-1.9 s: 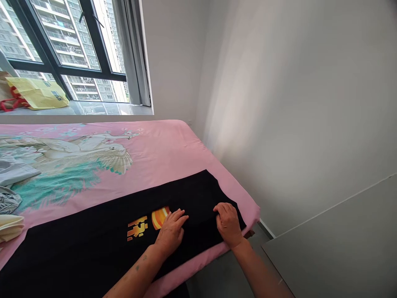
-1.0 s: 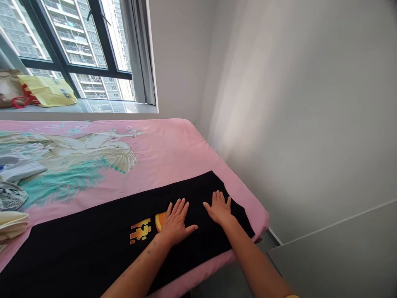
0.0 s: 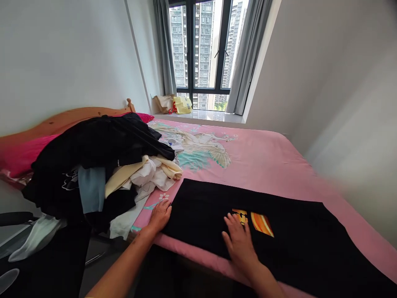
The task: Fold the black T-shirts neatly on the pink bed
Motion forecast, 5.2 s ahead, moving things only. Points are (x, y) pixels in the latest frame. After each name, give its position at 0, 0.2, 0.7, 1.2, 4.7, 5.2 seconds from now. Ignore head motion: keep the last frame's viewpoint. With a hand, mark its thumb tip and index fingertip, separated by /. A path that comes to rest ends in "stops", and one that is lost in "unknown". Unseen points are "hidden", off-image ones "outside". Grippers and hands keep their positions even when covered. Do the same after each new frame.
black T-shirt with orange print: (257, 229) (257, 229) (257, 229) (257, 229) (274, 231) (275, 233)
left hand: (169, 207)/(171, 201) (161, 217)/(169, 209) (162, 220)/(168, 208) (163, 211)/(170, 200) (225, 194)/(223, 189) (214, 200)/(213, 190)
right hand: (225, 231)/(224, 217) (192, 220)/(192, 208) (179, 203)/(182, 194) (181, 201)/(184, 192) unknown

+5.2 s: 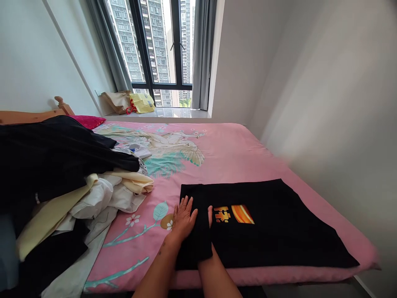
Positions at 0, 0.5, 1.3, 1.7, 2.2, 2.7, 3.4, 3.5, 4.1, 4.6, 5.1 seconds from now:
left hand: (195, 208)/(192, 197) (196, 213)/(192, 199) (206, 236)/(199, 212) (201, 233)/(199, 213) (207, 260)/(207, 233) (180, 262)/(179, 244) (183, 228)/(179, 236) (183, 219)/(181, 227) (198, 195)/(197, 186) (183, 187)/(181, 185) (187, 200)/(183, 207)

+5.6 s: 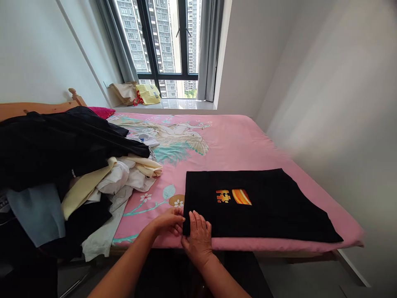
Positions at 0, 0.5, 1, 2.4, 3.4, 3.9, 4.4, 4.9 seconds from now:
black T-shirt with orange print: (254, 204) (252, 204) (251, 202) (259, 195) (273, 195) (272, 197) (281, 199) (281, 199)
left hand: (187, 219)/(187, 217) (187, 201)/(186, 208) (191, 169)/(192, 174) (234, 142)/(231, 142) (286, 163)/(281, 166) (286, 165)/(281, 165) (276, 183)/(279, 180) (285, 199)/(281, 184)

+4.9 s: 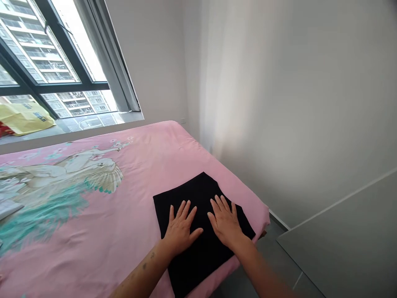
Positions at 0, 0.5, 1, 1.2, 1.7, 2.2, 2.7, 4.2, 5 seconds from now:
black T-shirt with orange print: (202, 228) (202, 228) (202, 228) (202, 228) (193, 231) (53, 206) (109, 279) outside (137, 286)
left hand: (202, 230)/(198, 207) (205, 292)/(204, 264) outside/(178, 276) outside/(162, 273) (176, 287)/(178, 261) outside/(12, 255) outside outside (77, 294)/(84, 262)
right hand: (208, 212)/(211, 199) (181, 196)/(187, 185) (151, 212)/(151, 202) (157, 208)/(157, 197) (157, 201)/(160, 195) (148, 153)/(147, 150) (187, 257)/(175, 254) outside (160, 208)/(164, 204)

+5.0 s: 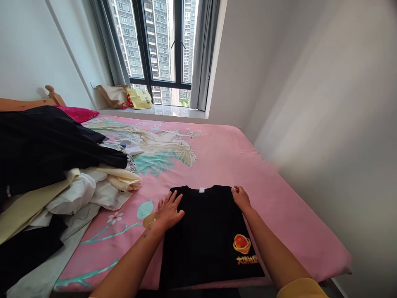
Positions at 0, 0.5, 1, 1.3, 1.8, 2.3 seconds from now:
left hand: (179, 211)/(182, 195) (174, 191)/(174, 184) (179, 194)/(180, 190) (184, 202)/(178, 191) (171, 255)/(164, 241) (182, 248)/(182, 246)
right hand: (232, 188)/(233, 187) (227, 188)/(228, 189) (227, 193)/(225, 189) (225, 201)/(228, 193) (254, 246)/(255, 246) (244, 235)/(243, 239)

